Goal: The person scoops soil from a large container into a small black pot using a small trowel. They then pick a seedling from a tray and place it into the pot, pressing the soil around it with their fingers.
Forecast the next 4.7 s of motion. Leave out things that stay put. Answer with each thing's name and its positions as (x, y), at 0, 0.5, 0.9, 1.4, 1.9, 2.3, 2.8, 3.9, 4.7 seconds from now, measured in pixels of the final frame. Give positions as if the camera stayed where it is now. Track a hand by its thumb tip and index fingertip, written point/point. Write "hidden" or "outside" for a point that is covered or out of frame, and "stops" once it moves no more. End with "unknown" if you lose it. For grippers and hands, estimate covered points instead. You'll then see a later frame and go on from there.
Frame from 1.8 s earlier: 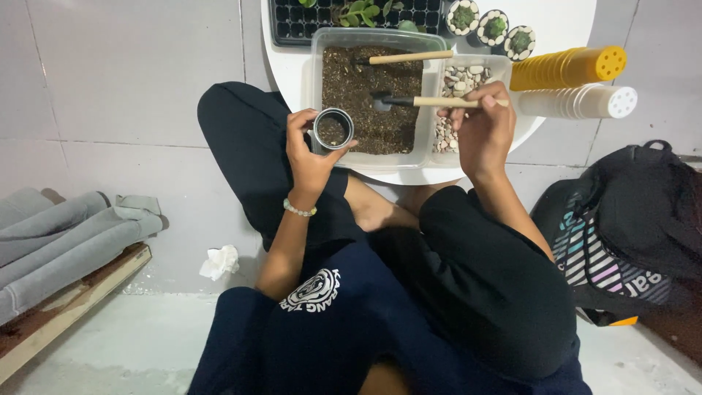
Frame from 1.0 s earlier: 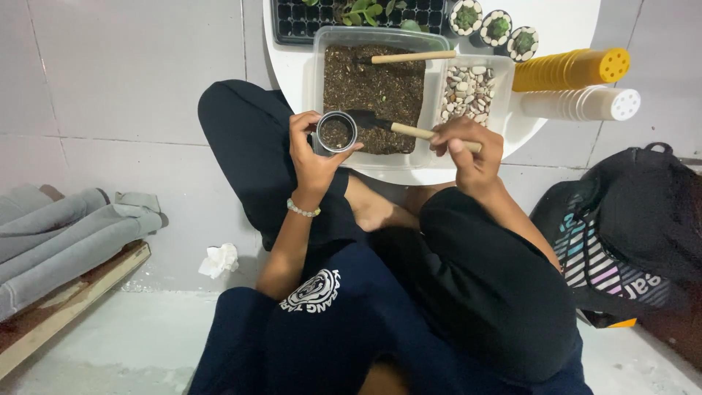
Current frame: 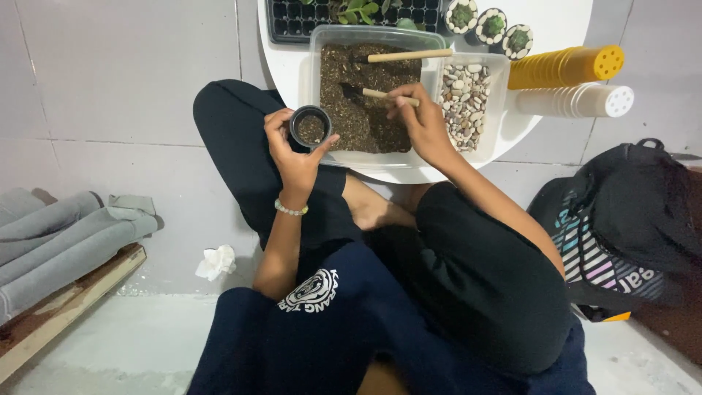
small black pot: (309, 127) (306, 126) (329, 131) (332, 134) (326, 133) (302, 128) (305, 127) (335, 138) (335, 142)
narrow mini trowel with wooden handle: (380, 95) (401, 94) (430, 107) (429, 127) (402, 131) (393, 99) (378, 98) (417, 126) (406, 129)
left hand: (338, 132)/(294, 114) (336, 132)/(291, 115) (355, 140)/(312, 117) (357, 143)/(317, 121) (354, 138)/(311, 119) (333, 129)/(288, 117) (332, 130)/(290, 114) (365, 144)/(325, 122) (362, 144)/(323, 132)
right hand: (401, 97)/(391, 94) (445, 85)/(432, 86) (484, 97)/(468, 103) (471, 144)/(453, 138) (438, 135)/(423, 140) (413, 112)/(407, 109) (402, 95)/(391, 91) (466, 127)/(450, 124) (453, 136)/(434, 138)

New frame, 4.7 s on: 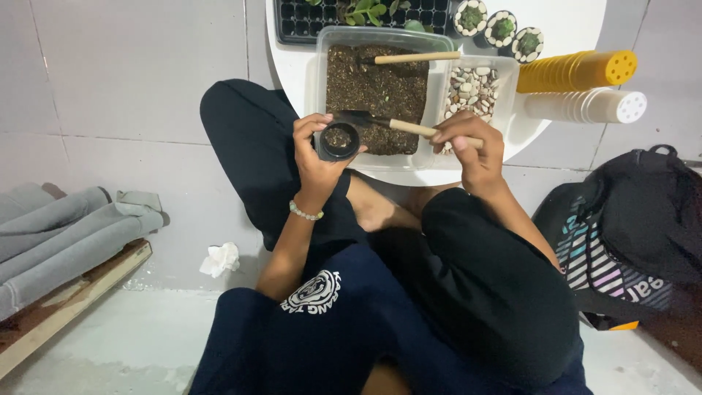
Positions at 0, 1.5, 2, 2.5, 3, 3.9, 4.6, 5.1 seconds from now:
small black pot: (338, 140) (301, 131) (326, 132) (348, 141) (334, 134) (309, 130) (321, 132) (339, 137)
narrow mini trowel with wooden handle: (410, 128) (390, 108) (441, 108) (418, 146) (455, 118) (390, 96) (425, 101) (408, 142)
left hand: (365, 143)/(326, 130) (334, 134)/(288, 122) (352, 138)/(316, 116) (369, 144)/(345, 121) (359, 142)/(322, 117) (337, 138)/(296, 115) (346, 139)/(308, 115) (365, 147)/(330, 119)
right hand: (458, 136)/(438, 138) (431, 91)/(418, 96) (508, 88)/(483, 97) (450, 139)/(438, 143) (524, 125)/(499, 116) (422, 91)/(410, 91) (482, 87)/(464, 91) (452, 154)/(434, 150)

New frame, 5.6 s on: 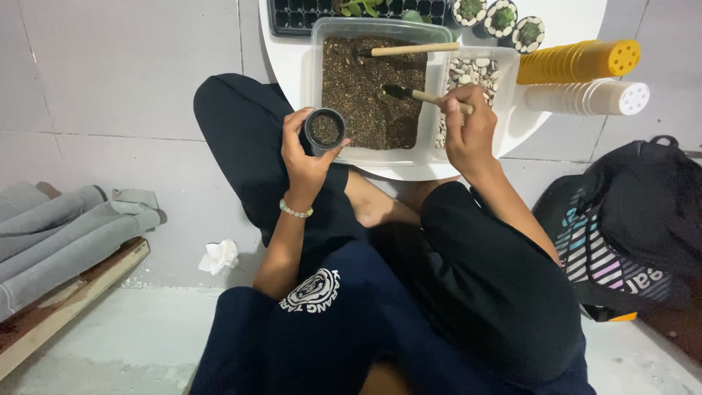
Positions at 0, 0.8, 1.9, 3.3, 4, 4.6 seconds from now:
small black pot: (325, 129) (323, 131) (307, 128) (320, 134) (320, 155) (314, 155)
narrow mini trowel with wooden handle: (428, 99) (410, 113) (400, 108) (433, 86) (421, 92) (411, 98)
round-bladed mini shovel with wooden handle: (407, 49) (407, 49) (407, 49) (407, 49) (385, 55) (392, 96)
left hand: (349, 137)/(312, 112) (346, 137)/(313, 110) (333, 131)/(297, 108) (345, 143)/(309, 113) (346, 160)/(308, 135) (340, 161)/(303, 136)
right hand: (453, 100)/(445, 101) (434, 98)/(424, 107) (442, 89)/(429, 94) (450, 98)/(447, 94) (408, 52)/(398, 38) (401, 108)/(397, 101)

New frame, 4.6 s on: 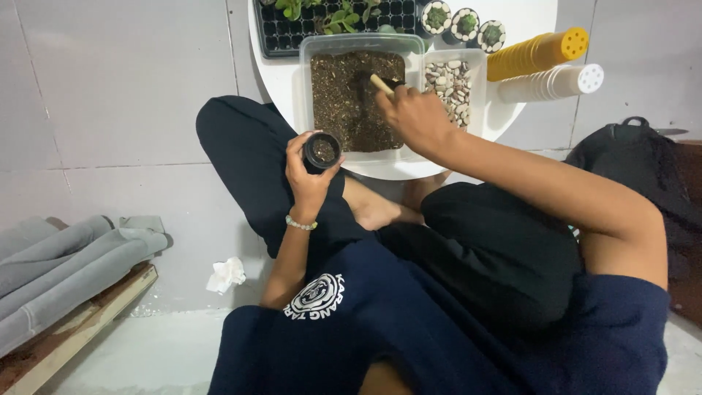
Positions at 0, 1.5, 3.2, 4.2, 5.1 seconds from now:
narrow mini trowel with wooden handle: (404, 93) (402, 108) stops
round-bladed mini shovel with wooden handle: (387, 90) (358, 125) (371, 127) (384, 56) (381, 68)
right hand: (396, 103)/(391, 97) (361, 148)/(362, 134) (370, 151)/(378, 140) (412, 55)/(411, 51) (403, 127)/(406, 116)

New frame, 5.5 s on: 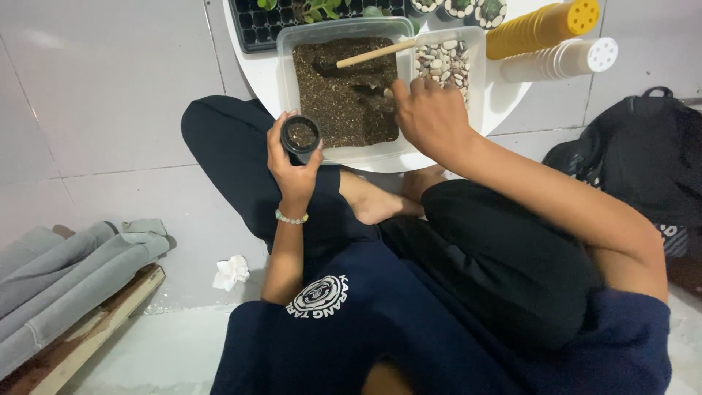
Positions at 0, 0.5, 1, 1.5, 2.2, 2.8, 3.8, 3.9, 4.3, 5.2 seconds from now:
small black pot: (301, 136) (300, 136) (299, 135) (322, 135) (312, 133) (305, 131) (305, 134) (310, 135) (318, 139) (305, 135)
narrow mini trowel with wooden handle: (393, 93) (379, 119) (390, 115) (384, 120) (398, 72) (385, 93) (405, 84) (405, 86) (386, 130) (391, 100)
left hand: (322, 139)/(284, 115) (326, 139)/(281, 120) (322, 138)/(283, 121) (341, 143)/(308, 118) (329, 148)/(295, 120) (325, 141)/(287, 116) (327, 138)/(286, 119) (333, 140)/(293, 120) (341, 144)/(306, 123) (321, 144)/(284, 123)
right hand: (407, 105)/(412, 95) (394, 125)/(395, 119) (407, 119)/(405, 110) (403, 126)/(406, 118) (438, 79)/(424, 59) (405, 78)/(403, 75) (441, 62)/(431, 65) (441, 63)/(433, 66) (411, 129)/(415, 124) (410, 82)/(411, 81)

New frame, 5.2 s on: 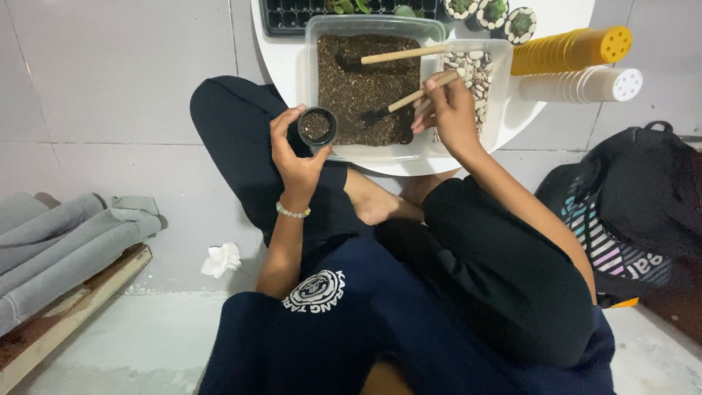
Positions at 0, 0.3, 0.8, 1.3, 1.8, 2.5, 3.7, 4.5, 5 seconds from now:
small black pot: (317, 127) (316, 127) (331, 133) (321, 127) (318, 127) (329, 133) (330, 133) (315, 128) (330, 132)
narrow mini trowel with wooden handle: (408, 100) (413, 98) (409, 107) (435, 87) (413, 95) (440, 91) (415, 97) (409, 97) (433, 93)
left hand: (331, 138)/(298, 112) (331, 138)/(299, 115) (343, 140)/(322, 116) (333, 145)/(307, 113) (333, 142)/(304, 111) (344, 145)/(317, 116) (347, 138)/(314, 117) (332, 140)/(299, 114) (346, 145)/(319, 113)
right hand: (429, 84)/(430, 82) (444, 77)/(437, 78) (435, 97)/(434, 92) (462, 82)/(462, 76) (430, 81)/(430, 79) (476, 71)/(471, 69) (430, 93)/(429, 93) (436, 82)/(432, 81) (467, 79)/(465, 74)

